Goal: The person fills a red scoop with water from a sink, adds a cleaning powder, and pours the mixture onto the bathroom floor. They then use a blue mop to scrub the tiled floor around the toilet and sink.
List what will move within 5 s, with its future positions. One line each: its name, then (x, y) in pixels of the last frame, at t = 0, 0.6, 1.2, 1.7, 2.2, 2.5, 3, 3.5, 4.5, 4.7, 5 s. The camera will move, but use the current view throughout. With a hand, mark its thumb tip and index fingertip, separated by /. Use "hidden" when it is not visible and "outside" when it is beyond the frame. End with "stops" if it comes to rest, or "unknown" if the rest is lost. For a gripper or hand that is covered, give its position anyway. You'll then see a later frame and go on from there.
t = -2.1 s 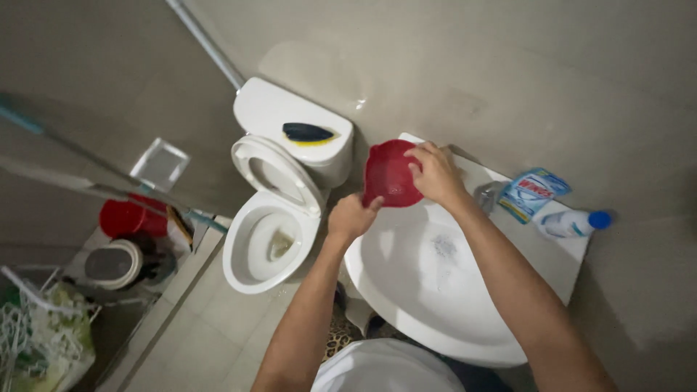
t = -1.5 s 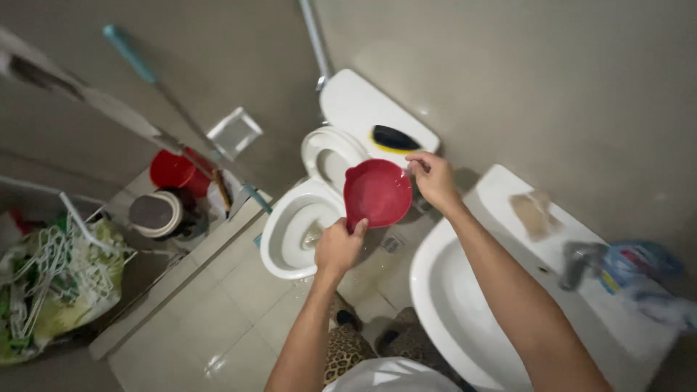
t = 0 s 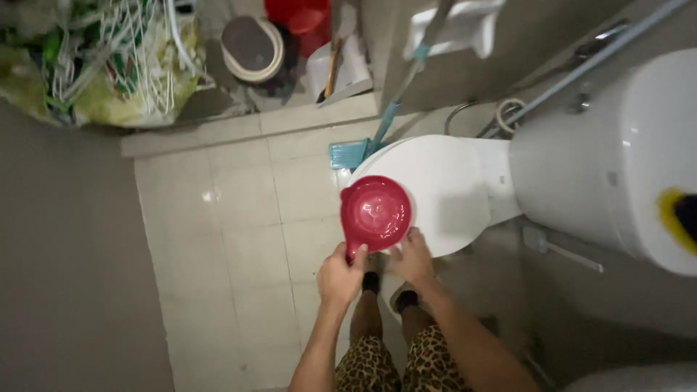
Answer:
red plastic water scoop: (375, 215) (388, 230) (604, 234) outside outside outside outside outside outside outside outside
black and yellow scrub brush: (682, 219) (682, 219) (666, 208) (681, 228) (696, 182) (696, 173) outside (696, 147) outside (676, 142) outside
left hand: (365, 247)/(356, 248) (379, 258)/(368, 258) (570, 269)/(535, 261) outside outside outside outside outside outside outside outside
right hand: (390, 248)/(395, 229) (406, 237)/(409, 228) outside outside outside outside outside outside outside outside outside

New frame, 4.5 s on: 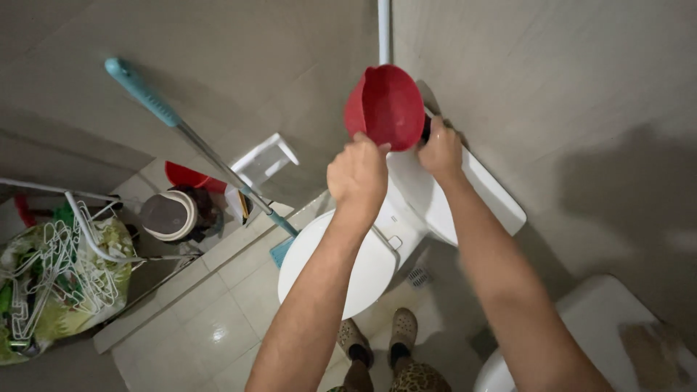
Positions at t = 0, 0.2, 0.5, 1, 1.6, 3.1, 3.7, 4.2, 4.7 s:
red plastic water scoop: (384, 109) (386, 124) (371, 166) (384, 203) (448, 244) (669, 358) (662, 357) (664, 356) (661, 351)
black and yellow scrub brush: (427, 130) (421, 154) (466, 161) (506, 198) (529, 287) (635, 389) (641, 391) outside outside
left hand: (389, 147)/(362, 150) (384, 159)/(359, 166) (372, 198)/(348, 204) (383, 237)/(359, 239) (438, 277)/(411, 266) outside/(620, 359) outside/(616, 366) outside/(613, 367) (617, 389)/(603, 366)
right hand: (418, 139)/(423, 124) (415, 159)/(423, 146) (460, 171)/(474, 161) (494, 204)/(511, 198) (513, 274)/(530, 261) (597, 372)/(610, 366) (592, 369)/(603, 352) stops

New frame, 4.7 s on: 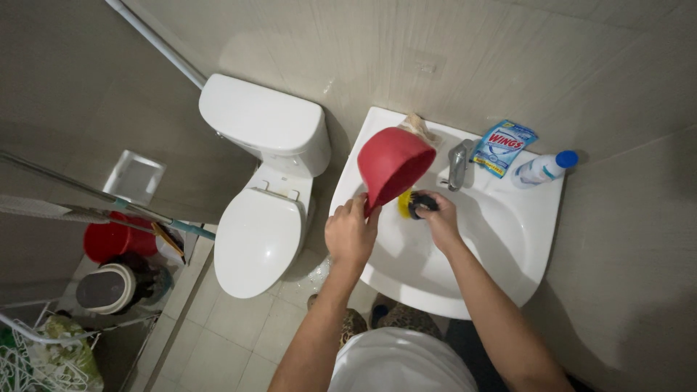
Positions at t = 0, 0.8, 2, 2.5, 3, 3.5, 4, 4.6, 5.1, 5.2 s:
red plastic water scoop: (394, 163) (340, 149) (376, 137) (381, 137) (373, 140) (436, 207) (436, 204) (446, 203) stops
black and yellow scrub brush: (417, 205) (390, 140) (426, 126) stops
blue Wings detergent sachet: (503, 148) (503, 148) (486, 130) (501, 122) (503, 130) (453, 155) (463, 161) (430, 176) stops
left hand: (377, 209)/(363, 197) (344, 187)/(330, 185) (369, 177)/(353, 173) (376, 175)/(348, 149) (366, 182)/(340, 151) (411, 229)/(402, 199) (425, 223)/(409, 193) (413, 183)/(411, 182) (423, 180)/(422, 179) (420, 181)/(423, 179)
right hand: (417, 211)/(418, 195) (403, 160)/(397, 129) (475, 143)/(489, 135) (515, 132)/(517, 128) (524, 130)/(525, 139) (471, 154)/(476, 156) (478, 165)/(481, 167) (456, 182)/(473, 160) (432, 189)/(438, 181) (431, 188)/(440, 181)

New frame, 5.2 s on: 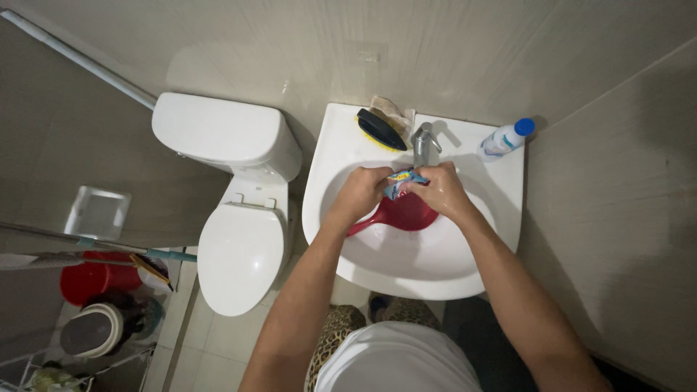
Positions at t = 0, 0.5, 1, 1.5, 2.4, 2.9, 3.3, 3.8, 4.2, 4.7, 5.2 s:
blue Wings detergent sachet: (403, 181) (403, 192) (408, 198) (412, 195) (414, 202) (414, 205) (412, 207) (419, 203) (415, 204) (412, 206) (410, 209)
left hand: (390, 183)/(393, 180) (386, 187)/(396, 181) (391, 195)/(403, 189) (393, 192)/(404, 187) (400, 201)/(403, 197) (398, 202)/(403, 195) (396, 205)/(400, 201) (405, 197)/(409, 192) (398, 205)/(403, 198) (403, 204)/(409, 198) (399, 203)/(405, 201)
right hand: (403, 188)/(411, 179) (407, 192)/(414, 186) (413, 197)/(409, 185) (421, 193)/(414, 187) (419, 199)/(419, 198) (414, 199)/(416, 200) (420, 205)/(413, 201) (428, 204)/(419, 196) (426, 206)/(416, 197) (415, 208)/(414, 204) (422, 212)/(422, 210)

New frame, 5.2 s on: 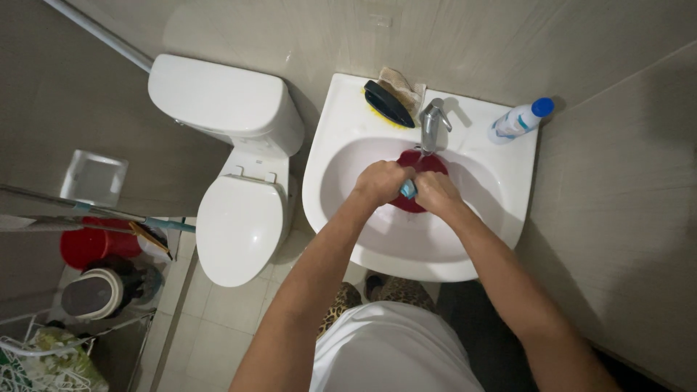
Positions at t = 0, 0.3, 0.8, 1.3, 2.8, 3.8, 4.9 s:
blue Wings detergent sachet: (408, 188) (410, 189) (392, 170) (338, 143) (349, 118) stops
left hand: (398, 183)/(403, 181) (396, 185)/(404, 182) (381, 177)/(377, 179) (345, 166)/(345, 158) (402, 207)/(388, 205) (404, 211)/(388, 209) (405, 214)/(390, 212)
right hand: (422, 191)/(421, 189) (422, 194)/(423, 191) (417, 158)/(418, 150) (439, 138)/(436, 129) (414, 194)/(409, 172) (410, 203)/(406, 193) (419, 195)/(411, 180)

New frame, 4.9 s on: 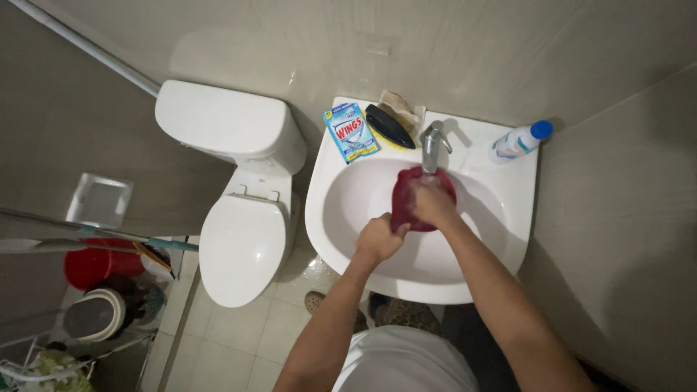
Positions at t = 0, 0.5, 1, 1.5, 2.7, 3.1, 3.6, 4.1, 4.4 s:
red plastic water scoop: (423, 199) (423, 198) (422, 198) (421, 201) (408, 203) (392, 229) (261, 300) outside outside
left hand: (408, 227)/(393, 226) (408, 227)/(392, 225) (408, 229)/(392, 228) (408, 231)/(391, 229) (400, 230)/(385, 232) (391, 253)/(377, 257) (288, 322)/(290, 316) outside outside
right hand: (420, 209)/(412, 194) (421, 211)/(415, 208) (410, 215)/(408, 209) (413, 211)/(406, 201) (441, 171)/(440, 152) (413, 199)/(416, 196) (315, 269)/(329, 279) outside outside

